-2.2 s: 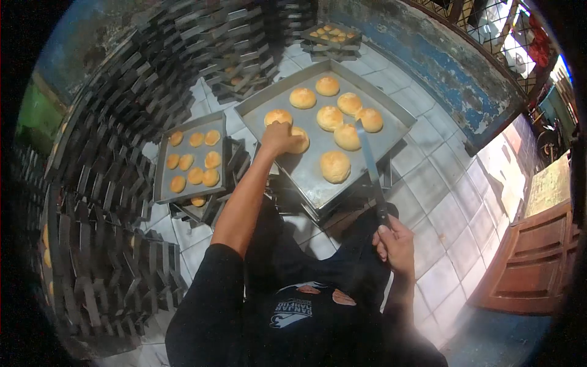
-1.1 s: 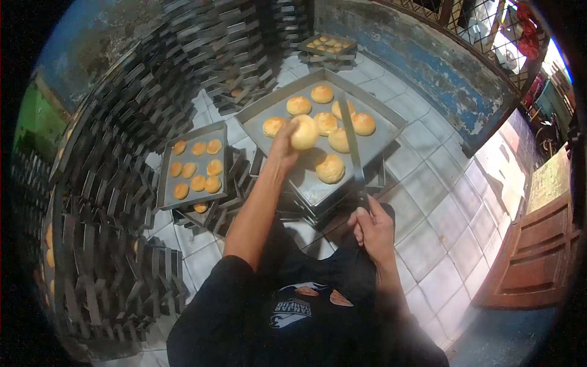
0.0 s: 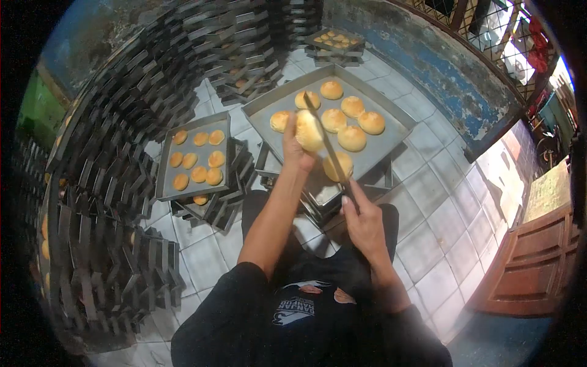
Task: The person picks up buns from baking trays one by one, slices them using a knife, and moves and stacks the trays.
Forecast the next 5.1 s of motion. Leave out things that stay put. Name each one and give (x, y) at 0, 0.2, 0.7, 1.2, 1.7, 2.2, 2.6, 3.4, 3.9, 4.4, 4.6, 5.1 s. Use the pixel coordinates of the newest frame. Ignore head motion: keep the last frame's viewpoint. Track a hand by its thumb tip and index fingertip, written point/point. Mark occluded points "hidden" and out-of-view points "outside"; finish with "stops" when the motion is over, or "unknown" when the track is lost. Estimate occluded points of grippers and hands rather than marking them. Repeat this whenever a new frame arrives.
long knife with black handle: (330, 151) (338, 137) (331, 151) (329, 166) (326, 153) (365, 192) (356, 178) (329, 145) (328, 154) (332, 140) (325, 148) (328, 145)
round golden bun: (309, 131) (327, 146) (318, 143) (312, 141) (331, 149) (298, 140) stops
round golden bun: (281, 121) (281, 121) (281, 121) (281, 121) (281, 121) (281, 121) (287, 121) (296, 119) (304, 122) (316, 129) (304, 121) (317, 137)
left hand: (291, 113)/(303, 113) (309, 122)/(317, 121) (308, 121)/(311, 121) (305, 120)/(310, 118) (319, 124)/(325, 125) (281, 103)/(277, 104) (288, 115)/(271, 114) (275, 103)/(291, 106) (282, 104)/(299, 108) (297, 109)/(312, 114) (285, 103)/(300, 105) (300, 112)/(315, 117)
right hand: (347, 199)/(352, 178) (350, 193)/(356, 172) (347, 195)/(350, 174) (343, 206)/(347, 186) (339, 187)/(341, 171) (381, 236)/(377, 228) (373, 227)/(369, 214) (344, 202)/(348, 180) (343, 210)/(348, 189) (345, 193)/(349, 173) (341, 202)/(346, 179) (338, 202)/(346, 180)

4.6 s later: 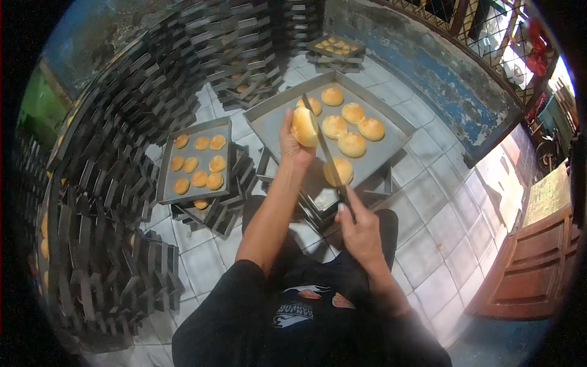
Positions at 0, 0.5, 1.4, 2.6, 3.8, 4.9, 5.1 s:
long knife with black handle: (327, 154) (329, 151) (325, 165) (360, 173) (338, 143) (340, 130) (333, 157)
round golden bun: (305, 128) (319, 143) (315, 143) (271, 122) stops
round golden bun: (310, 106) (310, 106) (310, 106) (309, 107) (318, 121) (333, 140) (307, 126)
left hand: (287, 110)/(302, 111) (302, 119)/(316, 124) (298, 122)/(310, 126) (305, 90)/(296, 94) (301, 101)/(316, 105) (323, 117)/(334, 122) (294, 103)/(306, 107)
right hand: (342, 208)/(346, 185) (338, 208)/(346, 186) (338, 208)/(341, 187) (377, 218)/(374, 215) (351, 199)/(356, 179) (352, 171)/(354, 153) (353, 204)/(355, 185)

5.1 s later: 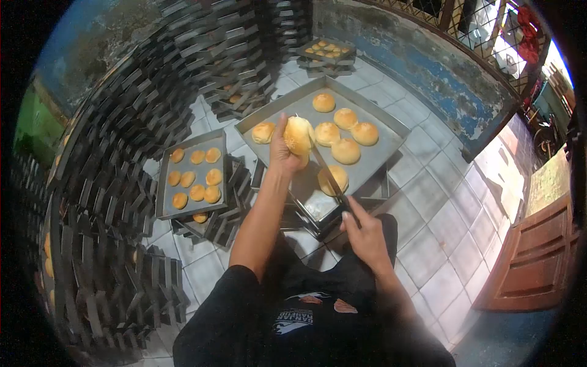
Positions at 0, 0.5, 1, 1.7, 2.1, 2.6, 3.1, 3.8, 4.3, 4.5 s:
long knife with black handle: (324, 168) (331, 181) (328, 175) (331, 188) (367, 186) (364, 177) (365, 166) (328, 174) (333, 167) (337, 165)
round golden bun: (298, 136) (307, 140) (313, 145) (296, 126) (291, 122) stops
round golden bun: (327, 134) (327, 134) (327, 134) (327, 134) (327, 134) (325, 136) (294, 123) (305, 141) (313, 150) (321, 158)
left hand: (283, 115)/(295, 117) (289, 114)/(301, 120) (290, 117)/(307, 122) (272, 107)/(290, 109) (328, 111)/(323, 108) (335, 133)/(324, 126) (283, 109)/(294, 111) (284, 119)/(301, 122) (293, 122)/(309, 127) (300, 128)/(316, 132)
right hand: (346, 214)/(348, 194) (345, 217)/(348, 198) (343, 212)/(344, 194) (361, 237)/(358, 223) (385, 235)/(382, 222) (382, 230)/(379, 217) (375, 226)/(373, 210) (348, 235)/(353, 216) (351, 220)/(356, 200) (354, 221)/(358, 201)

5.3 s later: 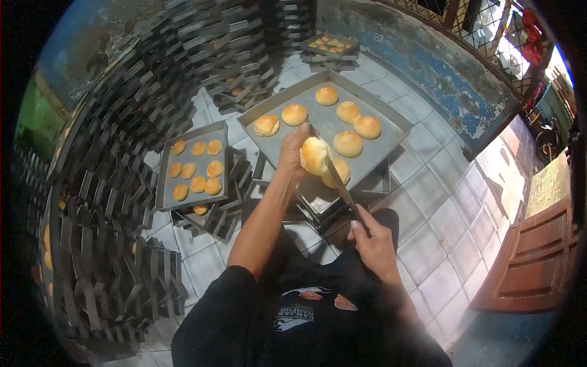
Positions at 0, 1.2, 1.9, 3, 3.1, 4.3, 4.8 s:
long knife with black handle: (337, 179) (330, 158) (339, 180) (369, 161) (360, 163) (355, 157) (348, 177)
round golden bun: (315, 156) (332, 163) (315, 135) (309, 130) stops
round golden bun: (348, 144) (348, 144) (348, 144) (331, 131) (326, 132) (339, 146) (322, 145)
left hand: (307, 125)/(314, 132) (328, 131)/(335, 135) (304, 101)/(314, 110) (319, 113)/(331, 118) (306, 112)/(322, 119) (326, 121)/(337, 127) (313, 117)/(324, 122)
right hand: (354, 223)/(356, 203) (348, 196)/(349, 180) (359, 216)/(358, 202) (376, 218)/(379, 202) (371, 219)/(376, 202) (367, 205)/(373, 186) (365, 223)/(370, 205)

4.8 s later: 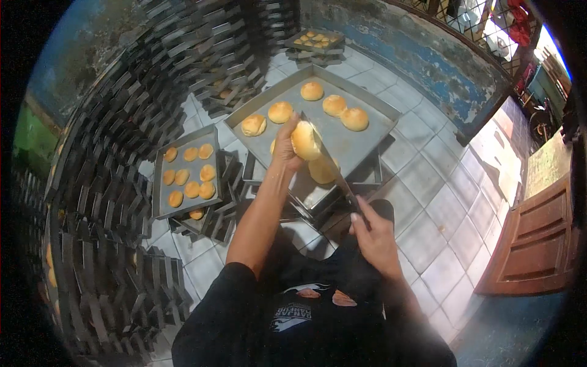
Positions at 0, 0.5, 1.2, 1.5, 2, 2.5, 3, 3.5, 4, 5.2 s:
long knife with black handle: (334, 170) (338, 171) (337, 171) (333, 150) (341, 164) (398, 194) (391, 184) (386, 171) (338, 156) (340, 147)
round golden bun: (306, 140) (320, 147) (316, 142) (336, 151) (335, 144) (349, 140) stops
round golden bun: (335, 106) (335, 106) (335, 106) (335, 106) (335, 106) (335, 106) (332, 107) (326, 116) (301, 131) (328, 151)
left hand: (295, 113)/(307, 116) (309, 120)/(321, 127) (300, 110)/(317, 120) (318, 119)/(338, 131) (317, 117)/(336, 129) (335, 95)/(333, 100) (346, 101)/(335, 100) (325, 103)/(320, 105) (277, 112)/(298, 115) (315, 120)/(325, 128)
right hand: (354, 216)/(359, 197) (354, 210)/(356, 191) (350, 201)/(353, 183) (348, 188)/(350, 173) (350, 189)/(352, 176) (413, 239)/(406, 235) (406, 228)/(399, 220) (400, 228)/(393, 215) (354, 217)/(358, 195) (356, 198)/(362, 178)

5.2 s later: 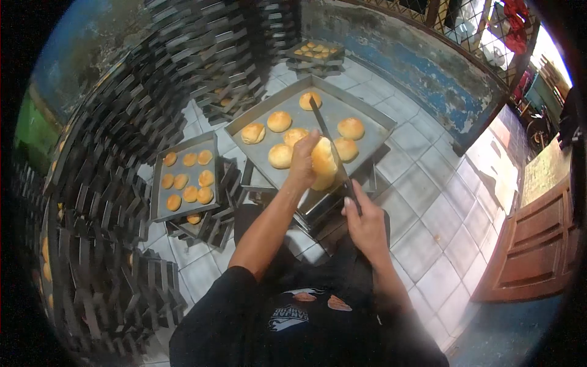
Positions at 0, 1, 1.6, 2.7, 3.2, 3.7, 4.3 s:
long knife with black handle: (335, 154) (333, 168) (331, 142) (331, 170) (328, 175) (332, 175) (336, 186)
round golden bun: (324, 158) (315, 158) (319, 145) (318, 151) (314, 148) (321, 147) (311, 126)
left hand: (312, 129)/(321, 137) (311, 131)/(314, 138) (299, 131)/(313, 131) (307, 131)/(314, 132) (300, 128)/(309, 131) (299, 126)/(317, 128) (291, 112)/(305, 115)
right hand: (349, 202)/(355, 184) (349, 207)/(352, 188) (341, 178)/(342, 164) (343, 202)/(345, 186) (340, 210)/(343, 193) (340, 208)/(343, 191) (355, 232)/(356, 216)

